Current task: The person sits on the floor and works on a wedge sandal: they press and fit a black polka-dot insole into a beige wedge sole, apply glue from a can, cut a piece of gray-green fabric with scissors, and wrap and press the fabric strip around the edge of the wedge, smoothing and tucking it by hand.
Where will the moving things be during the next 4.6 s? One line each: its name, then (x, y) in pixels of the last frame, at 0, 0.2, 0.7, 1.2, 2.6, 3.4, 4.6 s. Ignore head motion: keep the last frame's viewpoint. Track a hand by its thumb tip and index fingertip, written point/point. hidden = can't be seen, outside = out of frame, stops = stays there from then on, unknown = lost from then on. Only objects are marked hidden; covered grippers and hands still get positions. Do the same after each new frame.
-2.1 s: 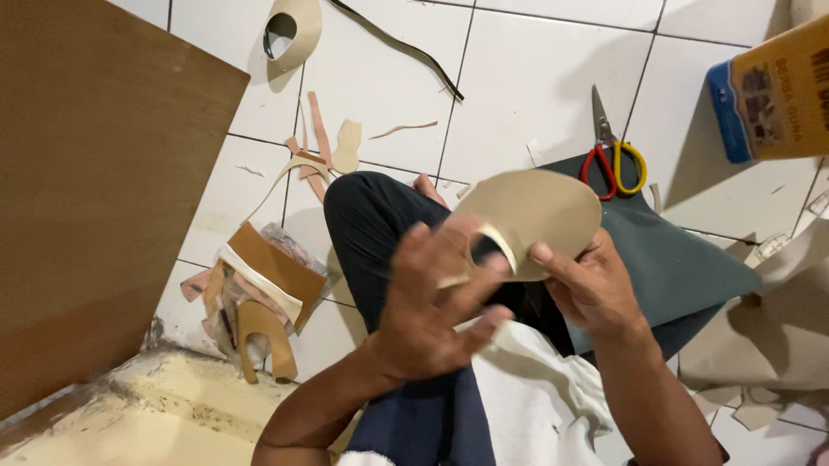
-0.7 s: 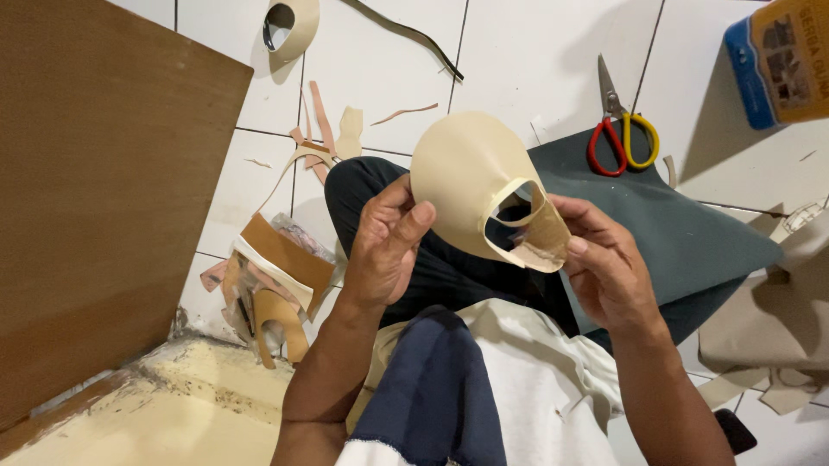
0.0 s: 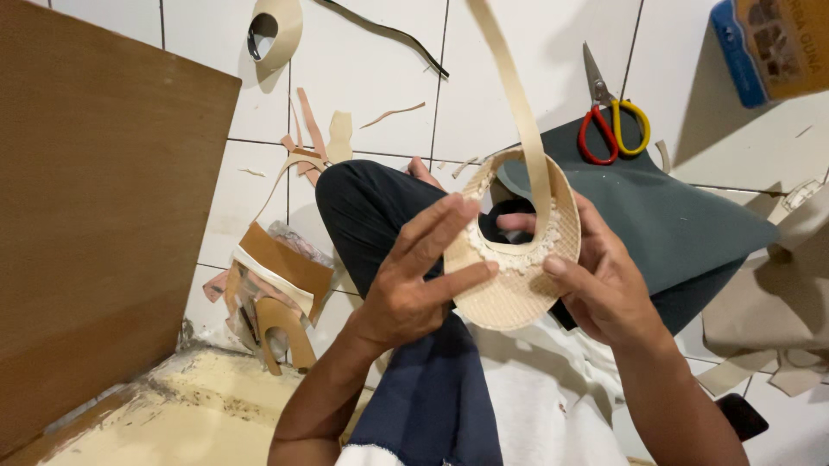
beige woven shoe upper with white lace trim and binding strip: (510, 252) (508, 239) (500, 244) (490, 248) (497, 290) (546, 269) (551, 274)
left hand: (455, 266)/(493, 265) (426, 236)/(436, 204) (460, 223)/(468, 223) (461, 226)/(460, 229) (495, 264)/(491, 237) (521, 242)/(503, 188) (525, 276)/(529, 214)
right hand: (545, 255)/(543, 182) (531, 255)/(557, 171) (584, 249)/(560, 186) (542, 192)/(556, 156) (515, 260)/(525, 250) (547, 240)/(542, 223) (545, 261)/(536, 254)

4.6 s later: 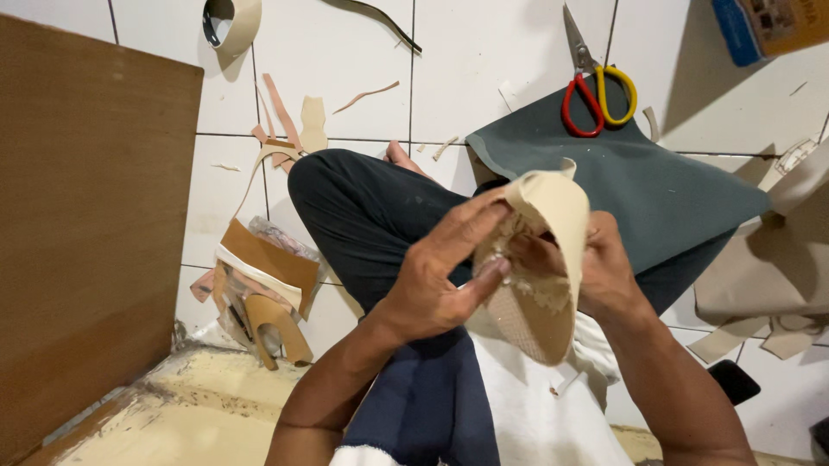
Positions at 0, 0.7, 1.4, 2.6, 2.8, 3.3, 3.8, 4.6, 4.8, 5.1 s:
beige woven shoe upper with white lace trim and binding strip: (534, 261) (542, 269) (519, 247) (515, 221) (500, 232) (476, 243) (490, 224) (492, 252) (485, 256) (472, 243)
left hand: (506, 265)/(506, 201) (505, 278)/(515, 223) (486, 253)/(471, 188) (490, 236)/(481, 200) (484, 234)/(478, 203) (456, 209)/(458, 197) (450, 213)/(451, 201) (480, 232)/(481, 220) (471, 223)/(468, 220) (453, 212)/(450, 210)
right hand: (527, 247)/(518, 239) (527, 269)/(525, 246) (605, 223)/(601, 198) (502, 239)/(491, 231) (491, 235)/(480, 244) (515, 247)/(517, 231) (527, 205)/(547, 163) (507, 196)/(507, 168) (504, 193)/(509, 154) (560, 200)/(581, 161)

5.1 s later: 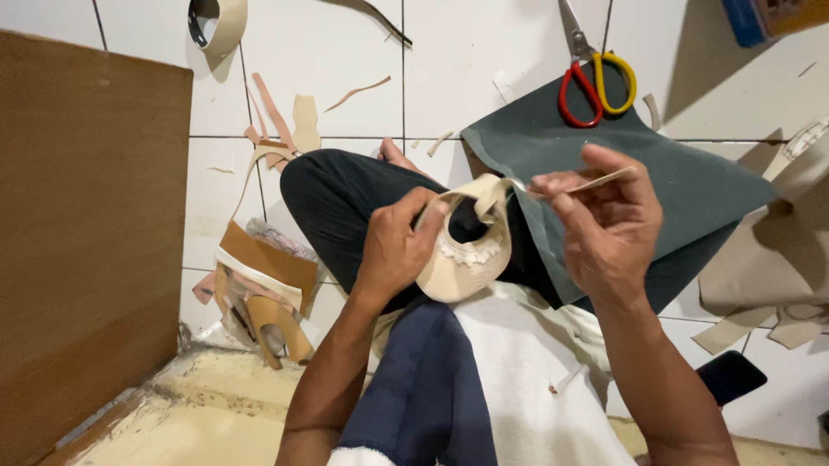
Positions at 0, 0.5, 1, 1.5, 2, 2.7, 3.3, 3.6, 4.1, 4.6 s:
beige woven shoe upper with white lace trim and binding strip: (466, 243) (466, 181) (534, 257) (515, 265) (519, 225) (527, 246) (490, 234) (488, 225) (491, 232) (475, 226)
left hand: (447, 211)/(444, 208) (426, 196)/(424, 172) (464, 229)/(506, 235) (463, 244)/(473, 238) (470, 239)/(479, 210) (478, 241)/(511, 235) (464, 240)/(486, 247) (463, 247)/(484, 245) (483, 248)/(490, 220) (484, 267)/(478, 200)
right hand: (554, 198)/(575, 157) (551, 270)/(541, 247) (587, 278)/(539, 246) (607, 318)/(564, 273) (566, 198)/(577, 190) (554, 188)/(599, 148) (622, 190)/(683, 145) (635, 213)/(657, 202) (499, 275)/(499, 268) (502, 251)/(498, 246)

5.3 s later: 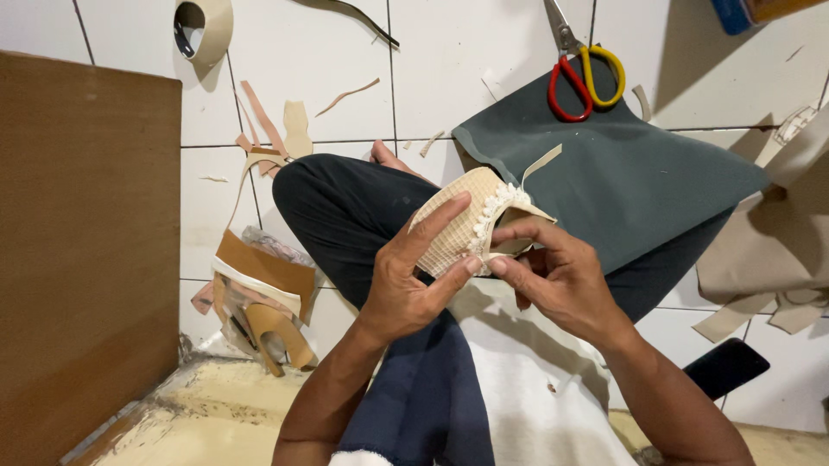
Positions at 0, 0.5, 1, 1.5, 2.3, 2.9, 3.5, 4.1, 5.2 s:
beige woven shoe upper with white lace trim and binding strip: (471, 223) (483, 221) (467, 216) (469, 219) (457, 208) (470, 209) (454, 204) (479, 222) (471, 218)
left hand: (476, 262)/(464, 200) (487, 264)/(483, 202) (476, 263)/(469, 202) (477, 263)/(467, 207) (478, 260)/(461, 189) (481, 256)/(473, 186) (464, 251)/(446, 176) (483, 281)/(485, 200) (477, 270)/(477, 211)
right hand: (494, 265)/(492, 252) (504, 263)/(503, 254) (500, 264)/(494, 245) (491, 270)/(492, 248) (508, 266)/(505, 245) (519, 251)/(515, 230) (562, 256)/(577, 198) (508, 272)/(502, 250) (496, 273)/(498, 262)

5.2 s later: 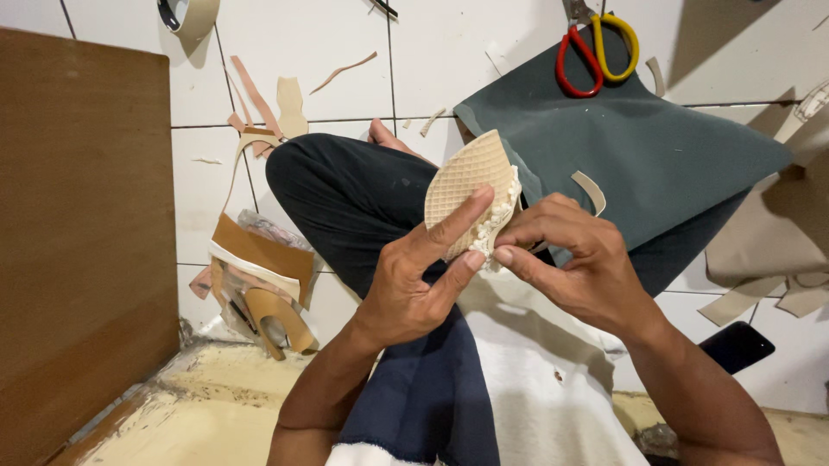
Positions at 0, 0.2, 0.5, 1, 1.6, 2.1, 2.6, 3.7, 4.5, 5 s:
beige woven shoe upper with white lace trim and binding strip: (474, 201) (470, 202) (469, 203) (473, 202) (476, 207) (473, 195) (483, 213) (488, 211) (465, 209) (465, 201)
left hand: (481, 255)/(482, 193) (475, 256)/(479, 192) (471, 253)/(479, 191) (471, 248)/(482, 190) (479, 258)/(478, 179) (479, 261)/(469, 168) (476, 265)/(477, 179) (483, 267)/(488, 205) (476, 255)/(458, 169) (463, 236)/(421, 163)
right hand: (500, 258)/(502, 246) (494, 261)/(495, 250) (487, 263)/(489, 253) (484, 257)/(484, 253) (495, 262)/(487, 243) (505, 248)/(497, 224) (503, 253)/(498, 227) (498, 264)/(494, 259) (498, 263)/(489, 235) (508, 257)/(503, 235)

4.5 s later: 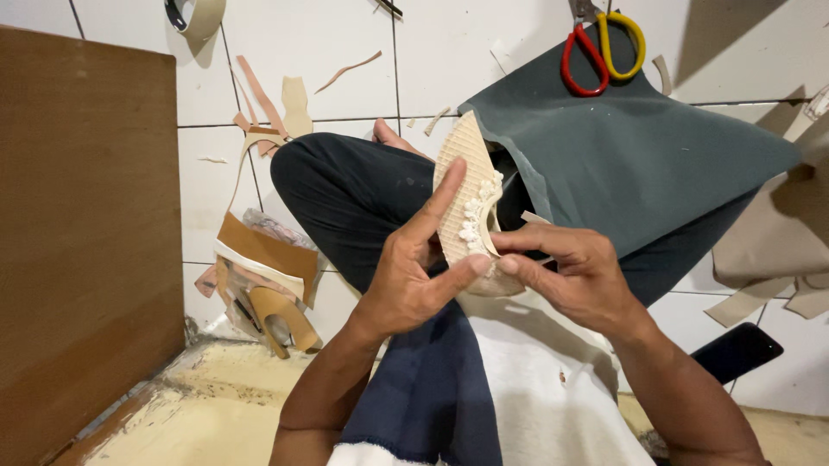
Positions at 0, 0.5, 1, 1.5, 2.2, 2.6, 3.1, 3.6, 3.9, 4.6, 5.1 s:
beige woven shoe upper with white lace trim and binding strip: (469, 207) (470, 200) (485, 311) (482, 233) (491, 205) (492, 193) (497, 203) (497, 204) (500, 192) (505, 188) (489, 179)
left hand: (480, 253)/(463, 168) (467, 235)/(425, 161) (483, 317)/(485, 304) (452, 230)/(425, 187) (483, 239)/(482, 170) (485, 241)/(480, 170) (489, 248)/(496, 178) (493, 247)/(488, 179) (500, 258)/(496, 192) (502, 255)/(510, 199) (493, 237)/(484, 171)
right hand: (502, 262)/(493, 234) (513, 256)/(507, 234) (515, 312)/(503, 301) (524, 248)/(515, 236) (526, 253)/(515, 218) (520, 251)/(516, 218) (528, 231)/(523, 210) (527, 252)/(519, 229) (539, 240)/(525, 228) (515, 244)/(519, 245) (524, 236)/(510, 230)

